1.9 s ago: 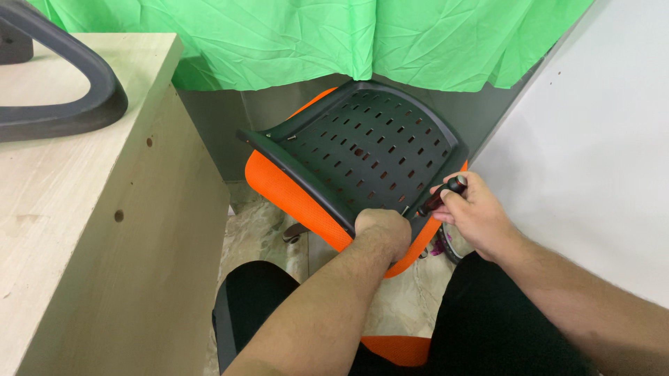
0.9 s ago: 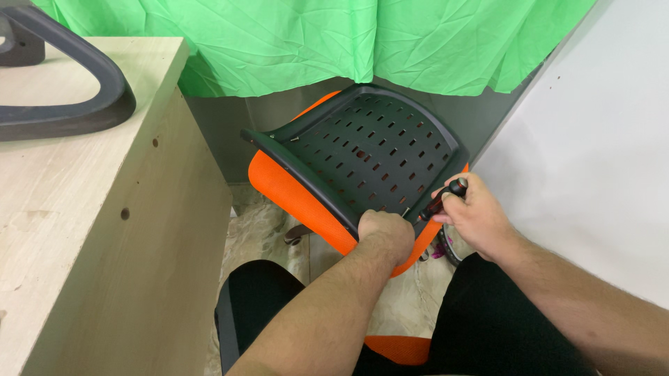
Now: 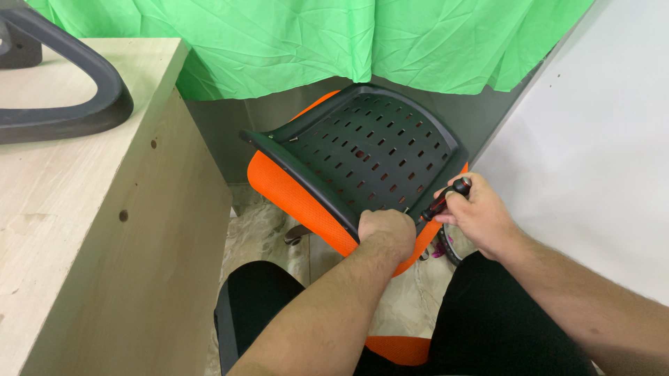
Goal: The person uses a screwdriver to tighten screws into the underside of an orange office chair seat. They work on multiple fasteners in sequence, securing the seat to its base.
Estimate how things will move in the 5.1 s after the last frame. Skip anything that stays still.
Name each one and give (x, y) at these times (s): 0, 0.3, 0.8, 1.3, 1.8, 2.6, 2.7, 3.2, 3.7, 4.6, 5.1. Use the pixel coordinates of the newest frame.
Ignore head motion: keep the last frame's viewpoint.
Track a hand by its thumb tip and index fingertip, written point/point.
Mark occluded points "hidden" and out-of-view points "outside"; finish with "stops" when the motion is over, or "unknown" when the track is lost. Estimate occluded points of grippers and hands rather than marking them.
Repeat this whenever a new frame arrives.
red and black screwdriver: (436, 206) (436, 206) (431, 205) (425, 206) (422, 206) (420, 199) stops
left hand: (396, 244)/(397, 243) (400, 235)/(402, 238) (399, 239)/(399, 238) (423, 219)/(423, 204) (426, 229)/(410, 212) (423, 202)/(423, 185) (419, 207)/(413, 190) (423, 203)/(419, 183) (425, 203)/(420, 184) (425, 215)/(415, 198) (423, 210)/(414, 192)
right hand: (448, 192)/(446, 186) (447, 192)/(445, 185) (439, 191)/(435, 189) (435, 199)/(424, 180) (434, 195)/(421, 176) (431, 182)/(416, 170) (429, 183)/(416, 172) (432, 183)/(417, 172) (437, 182)/(423, 171) (432, 183)/(420, 172) (432, 183)/(421, 171)

